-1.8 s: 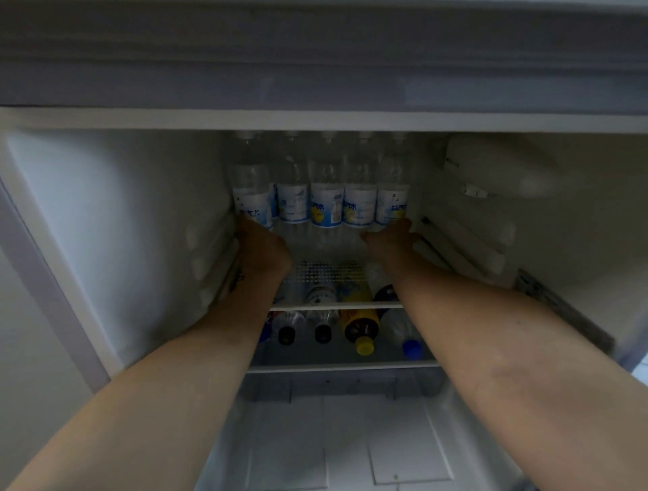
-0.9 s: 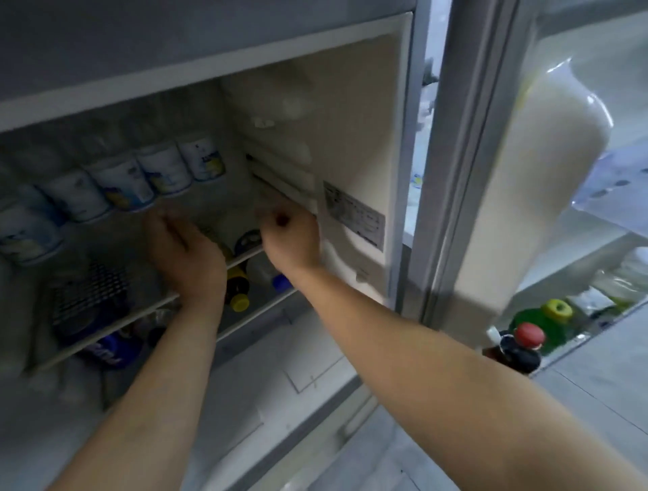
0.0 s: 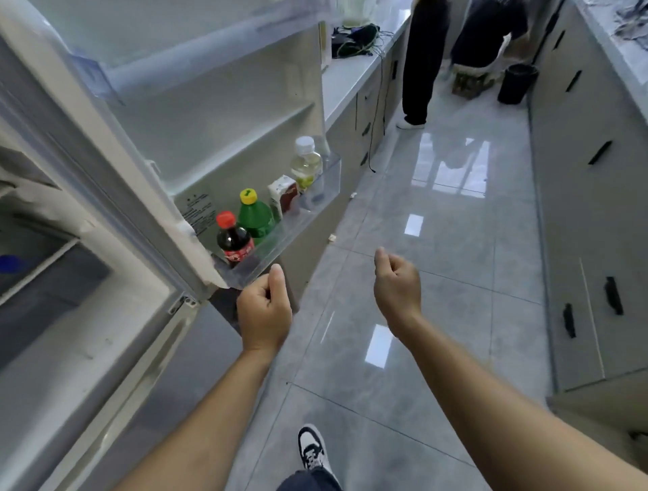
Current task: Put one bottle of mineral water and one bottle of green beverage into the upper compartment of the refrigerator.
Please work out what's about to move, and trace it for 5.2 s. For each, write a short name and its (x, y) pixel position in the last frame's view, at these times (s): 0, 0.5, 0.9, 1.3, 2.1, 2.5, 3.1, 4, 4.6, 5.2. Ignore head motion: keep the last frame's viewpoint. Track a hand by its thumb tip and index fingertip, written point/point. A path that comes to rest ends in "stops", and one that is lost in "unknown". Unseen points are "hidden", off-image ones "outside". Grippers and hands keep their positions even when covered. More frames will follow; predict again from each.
green beverage bottle: hidden hidden (294, 94) (294, 94) (294, 94) (294, 94) (281, 94) (253, 95) (288, 89) (363, 128)
clear water bottle with blue label: hidden hidden hidden hidden (215, 107) (215, 107) (215, 107) (212, 106) (306, 101) (406, 148)
left hand: (275, 266)/(273, 304) (321, 310)/(323, 321) (338, 299)/(338, 308) (366, 258)/(368, 267) (356, 192)/(362, 195) (323, 138)/(326, 138) (272, 114)/(255, 117) (224, 105)/(211, 112) (307, 95)/(299, 105) (401, 143)/(394, 153)
right hand: (382, 249)/(391, 278) (460, 304)/(459, 319) (480, 340)/(485, 347) (506, 300)/(511, 302) (386, 143)/(391, 146) (320, 103)/(319, 104) (280, 99)/(273, 90) (256, 106)/(249, 90) (290, 91)/(282, 89) (372, 126)/(361, 130)

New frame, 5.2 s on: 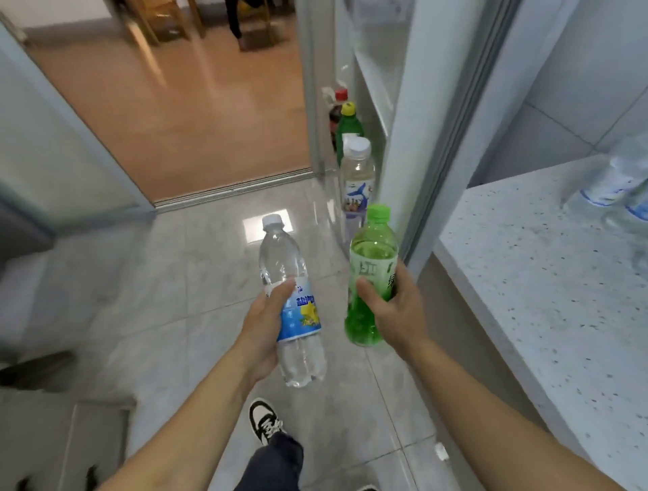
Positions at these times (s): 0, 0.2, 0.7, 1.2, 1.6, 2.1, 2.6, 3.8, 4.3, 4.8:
green beverage bottle: (372, 276) (301, 250) (176, 162) (199, 110) (247, 64) (307, 16) outside outside outside outside
clear water bottle with blue label: (291, 302) (229, 287) (111, 181) (151, 122) (201, 74) (277, 26) outside outside outside outside
left hand: (294, 285)/(305, 289) (235, 270)/(242, 269) (121, 177)/(125, 171) (153, 109)/(160, 118) (205, 64)/(210, 74) (283, 20)/(286, 28) outside outside outside outside
right hand: (358, 282)/(366, 266) (290, 254)/(300, 239) (172, 171)/(186, 159) (197, 118)/(209, 114) (244, 74)/(257, 74) (310, 32)/(318, 27) outside outside outside outside

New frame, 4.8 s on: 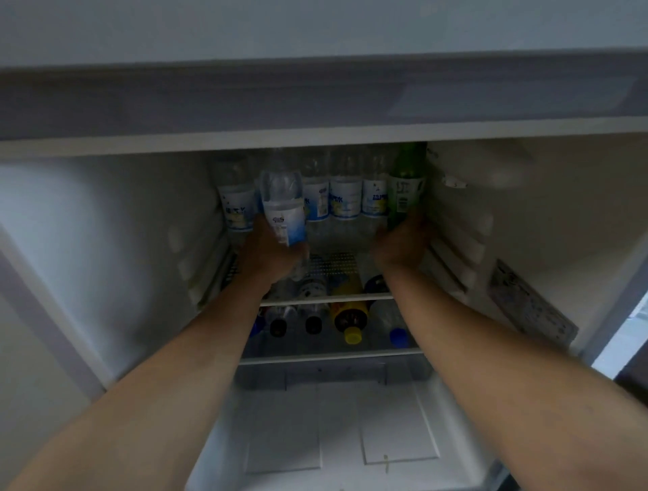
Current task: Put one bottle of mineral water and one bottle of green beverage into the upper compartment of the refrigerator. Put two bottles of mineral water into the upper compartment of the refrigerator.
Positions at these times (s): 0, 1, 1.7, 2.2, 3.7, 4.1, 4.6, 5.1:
clear water bottle with blue label: (286, 215) (263, 211) (263, 211) hidden hidden hidden hidden hidden
left hand: (309, 244)/(277, 217) (266, 258)/(245, 228) (357, 418)/(369, 430) outside outside outside outside outside
right hand: (381, 227)/(415, 208) (323, 265)/(328, 256) (431, 445)/(434, 431) outside unknown

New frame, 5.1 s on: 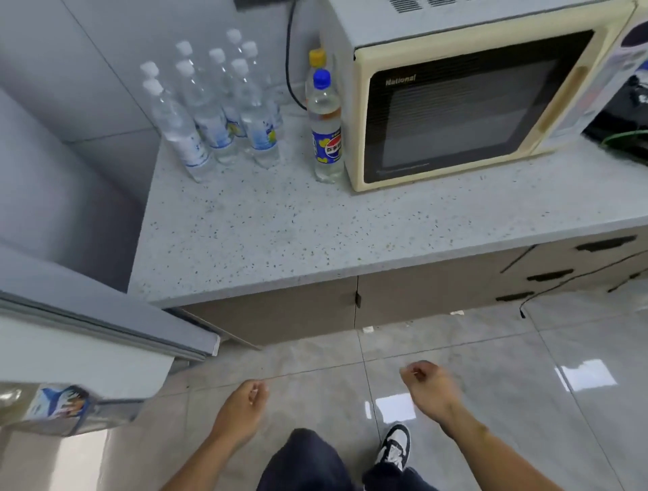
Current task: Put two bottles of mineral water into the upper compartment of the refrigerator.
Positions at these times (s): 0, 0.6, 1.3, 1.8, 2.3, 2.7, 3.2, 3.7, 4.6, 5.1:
clear water bottle with blue label: (181, 134) (181, 134) (173, 128) (190, 177) (232, 334) outside outside outside outside outside
clear water bottle with blue label: (257, 115) (257, 115) (250, 108) (261, 143) (273, 242) (210, 444) outside outside outside outside
left hand: (263, 384)/(265, 390) (223, 195)/(202, 197) (197, 133)/(169, 138) (212, 173)/(188, 181) (244, 329)/(237, 330) outside outside outside outside outside
right hand: (402, 371)/(405, 378) (262, 157)/(269, 150) (236, 127)/(258, 114) (247, 161)/(260, 141) (263, 248)/(258, 254) (207, 475)/(196, 463) outside outside outside outside

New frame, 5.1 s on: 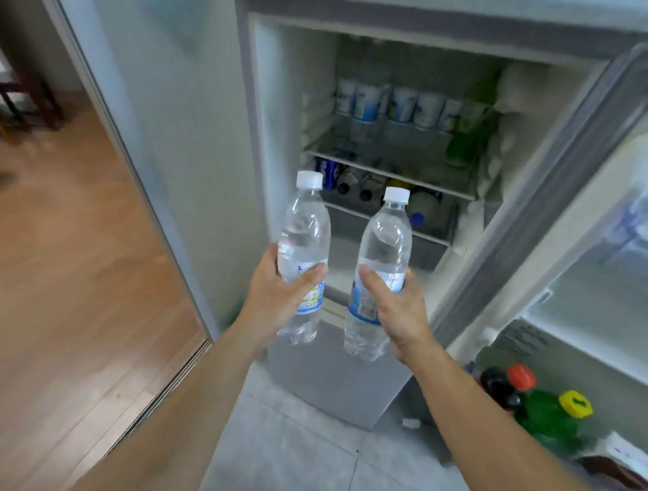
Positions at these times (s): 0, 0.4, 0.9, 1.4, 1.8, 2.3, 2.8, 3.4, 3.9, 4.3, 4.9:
clear water bottle with blue label: (303, 258) (352, 137) (370, 97) (380, 106) (382, 101) (386, 100) (387, 100) (385, 98) (385, 98) hidden hidden
clear water bottle with blue label: (379, 275) (431, 166) (434, 123) (424, 124) (424, 118) (419, 115) (418, 110) (416, 109) (416, 109) (416, 109) hidden
left hand: (324, 268)/(307, 250) (368, 167)/(348, 148) (386, 117)/(376, 100) (393, 115)/(386, 98) (392, 130)/(376, 106) (391, 126)/(376, 103) (389, 127)/(371, 102) (386, 136)/(385, 126) (395, 142)/(398, 146) (429, 287)/(410, 308) outside
right hand: (360, 269)/(367, 264) (407, 160)/(429, 159) (409, 110)/(436, 108) (407, 109)/(428, 106) (399, 133)/(426, 125) (406, 137)/(428, 127) (392, 137)/(413, 124) (408, 143)/(414, 139) (417, 166)/(413, 192) (466, 353)/(446, 383) outside

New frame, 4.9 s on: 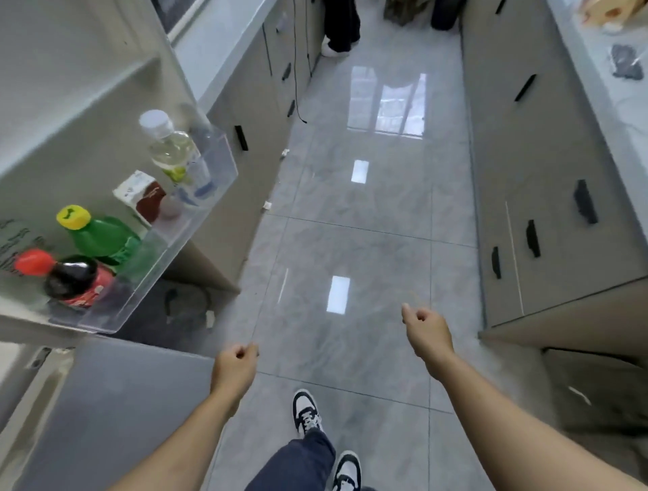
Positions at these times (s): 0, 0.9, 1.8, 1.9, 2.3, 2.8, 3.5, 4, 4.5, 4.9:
clear water bottle with blue label: hidden hidden (6, 57) (6, 57) (6, 57) (6, 57) (6, 57) (24, 63) (84, 76) (86, 99)
clear water bottle with blue label: hidden hidden (21, 33) (21, 33) (21, 33) (21, 33) (21, 33) (33, 38) (90, 39) (91, 50)
left hand: (252, 346)/(253, 364) (312, 232)/(313, 240) (281, 152)/(288, 157) (275, 141)/(282, 146) (243, 106)/(247, 109) (128, 43)/(152, 56) outside (0, 14)/outside (45, 11)/(25, 7) (100, 49)/(64, 62)
right hand: (406, 305)/(413, 327) (462, 273)/(465, 279) (363, 106)/(369, 112) (354, 103)/(361, 108) (277, 76)/(286, 74) (126, 25)/(148, 24) outside (0, 6)/outside (50, 1)/outside (100, 40)/(73, 25)

